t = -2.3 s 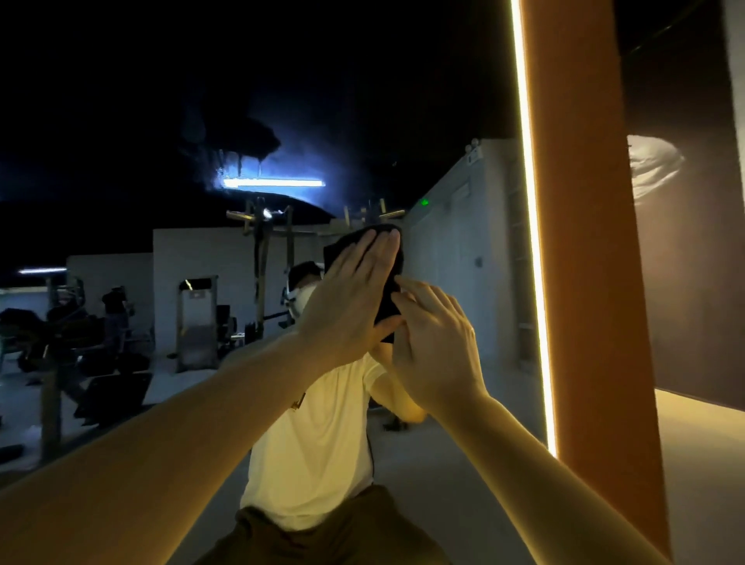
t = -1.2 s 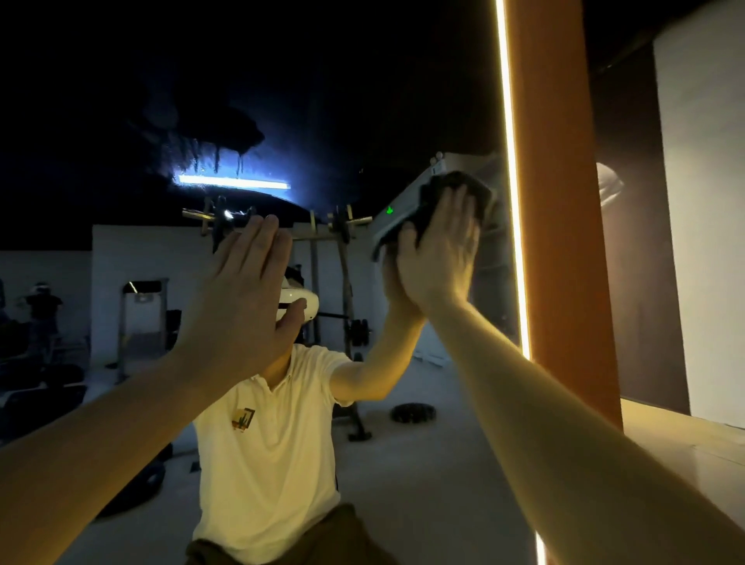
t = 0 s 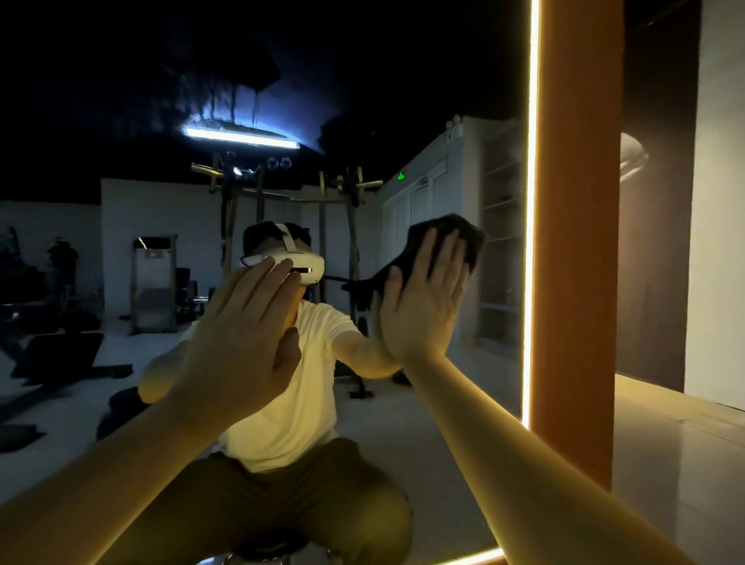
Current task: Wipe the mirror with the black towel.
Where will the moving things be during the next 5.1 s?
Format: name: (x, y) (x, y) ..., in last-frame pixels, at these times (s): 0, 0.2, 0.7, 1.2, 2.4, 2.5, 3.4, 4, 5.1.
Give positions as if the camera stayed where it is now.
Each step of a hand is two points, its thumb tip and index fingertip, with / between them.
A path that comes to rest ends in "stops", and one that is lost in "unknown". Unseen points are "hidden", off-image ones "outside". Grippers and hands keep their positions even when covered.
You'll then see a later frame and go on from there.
black towel: (428, 250) (326, 291) (473, 291) (490, 376) (470, 377) (440, 365) (388, 442) (452, 469) (390, 555)
left hand: (294, 330)/(289, 273) (282, 336)/(269, 282) (342, 373)/(329, 315) (364, 432)/(347, 368) (310, 492)/(266, 404) (305, 495)/(265, 407) (264, 501)/(240, 434) (287, 539)/(285, 471) outside/(321, 501)
right hand: (399, 266)/(438, 232) (302, 336)/(307, 282) (453, 310)/(484, 277) (469, 381)/(512, 369) (455, 388)/(489, 366) (412, 380)/(452, 354) (346, 471)/(392, 423) (453, 489)/(456, 446) outside

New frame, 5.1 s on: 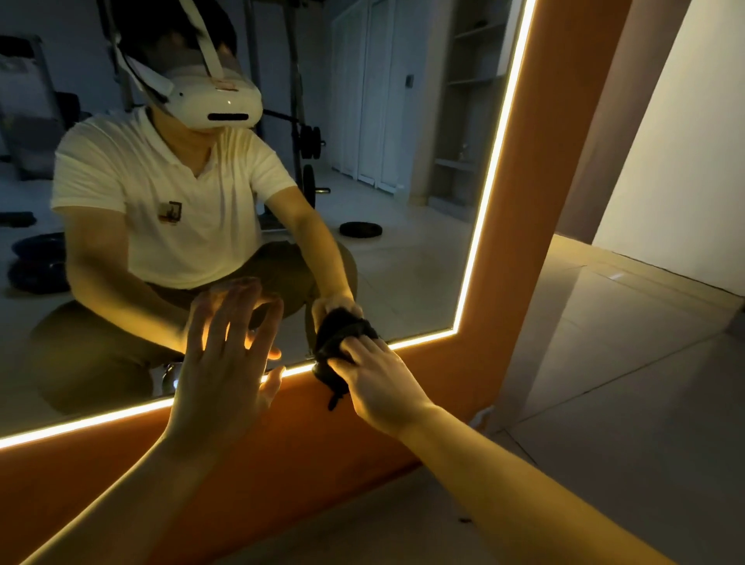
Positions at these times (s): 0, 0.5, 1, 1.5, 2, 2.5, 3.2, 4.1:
black towel: (339, 341) (441, 317) (381, 329) (193, 375) (344, 277) (201, 326) (210, 229) (205, 341)
left hand: (275, 359)/(266, 294) (273, 359)/(270, 294) (207, 367)/(196, 288) (97, 373)/(46, 293) (92, 349)/(33, 279) (79, 338)/(12, 270) (38, 338)/outside outside
right hand: (347, 377)/(330, 354) (446, 340)/(435, 338) (382, 362)/(372, 356) (192, 414)/(183, 393) (347, 290)/(353, 266) (221, 366)/(188, 330) (230, 277)/(205, 230) (219, 372)/(206, 356)

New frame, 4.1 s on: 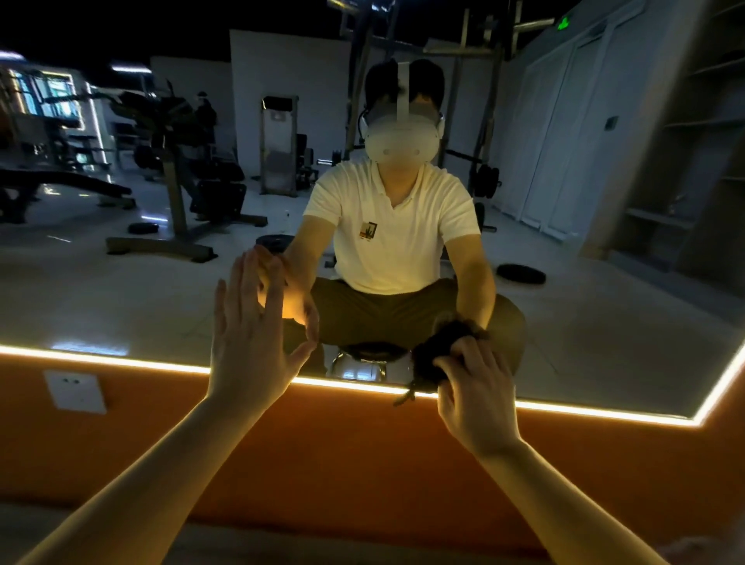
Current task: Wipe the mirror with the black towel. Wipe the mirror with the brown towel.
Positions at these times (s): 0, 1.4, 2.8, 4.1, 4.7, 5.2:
black towel: (440, 353) (544, 475) outside outside stops
left hand: (319, 337)/(269, 259) (510, 438)/(509, 364) outside outside unknown
right hand: (444, 382)/(441, 366) (571, 460)/(549, 421) outside outside unknown

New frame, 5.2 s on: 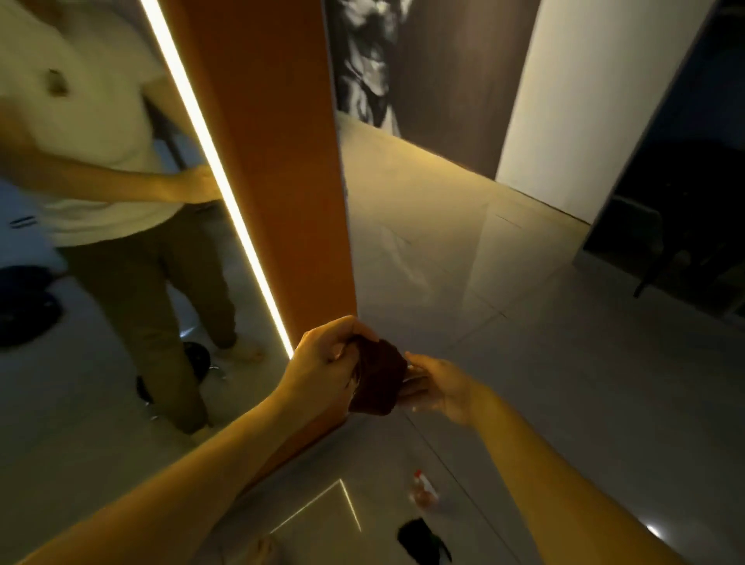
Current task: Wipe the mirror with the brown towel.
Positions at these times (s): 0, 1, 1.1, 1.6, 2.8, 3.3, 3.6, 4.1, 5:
brown towel: (375, 374) outside outside outside outside outside outside outside hidden
left hand: (349, 348)/(376, 341) outside outside outside outside outside outside unknown
right hand: (402, 355)/(392, 383) (16, 274)/(61, 306) outside outside outside outside outside outside unknown

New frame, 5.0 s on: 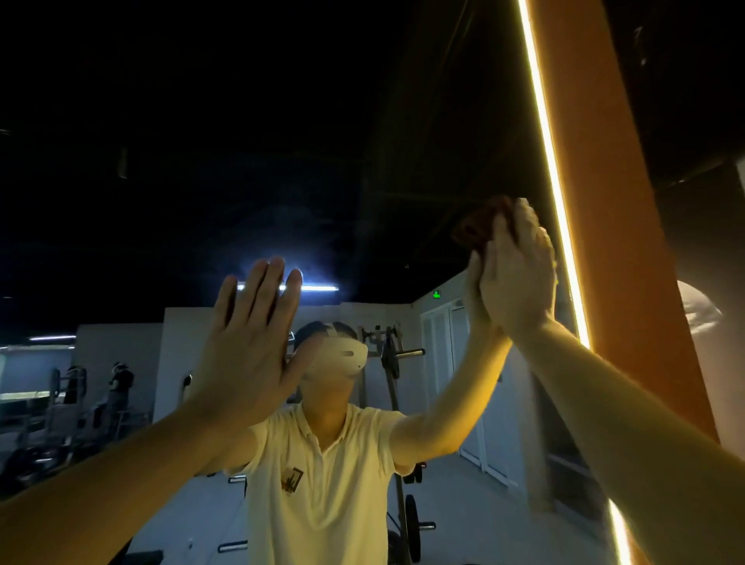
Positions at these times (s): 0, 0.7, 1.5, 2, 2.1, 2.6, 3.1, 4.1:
brown towel: (498, 221) (509, 299) (522, 347) (385, 418) (459, 393) (416, 409) (538, 437) (579, 561)
left hand: (316, 333)/(289, 272) (306, 343)/(285, 281) (309, 426)/(280, 362) (315, 432)/(281, 363) (315, 433)/(279, 364) (315, 433)/(279, 364) (312, 541)/(281, 464) (312, 541)/(281, 466)
right hand: (478, 248)/(495, 214) (499, 319)/(518, 284) (529, 371)/(528, 336) (396, 460)/(372, 412) (462, 424)/(460, 388) (397, 448)/(412, 410) (530, 460)/(548, 427) outside/(599, 562)

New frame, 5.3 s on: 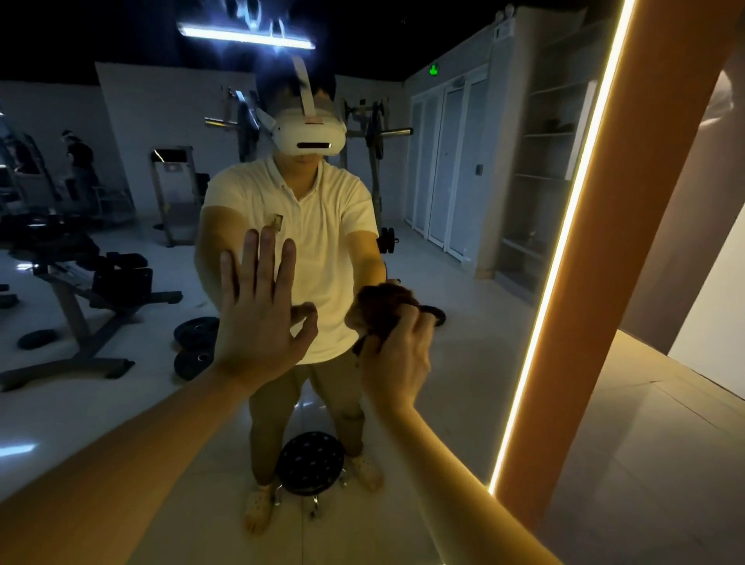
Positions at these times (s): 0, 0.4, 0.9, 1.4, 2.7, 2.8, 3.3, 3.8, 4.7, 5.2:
brown towel: (387, 310) (443, 257) (266, 230) (316, 6) outside (139, 1) outside outside outside outside
left hand: (313, 302)/(282, 239) (300, 306)/(282, 240) (215, 152)/(167, 63) (207, 68)/outside outside outside outside outside outside outside
right hand: (377, 336)/(396, 311) (453, 275)/(461, 251) (291, 267)/(264, 225) (312, 62)/(328, 2) outside (171, 65)/outside outside outside outside outside

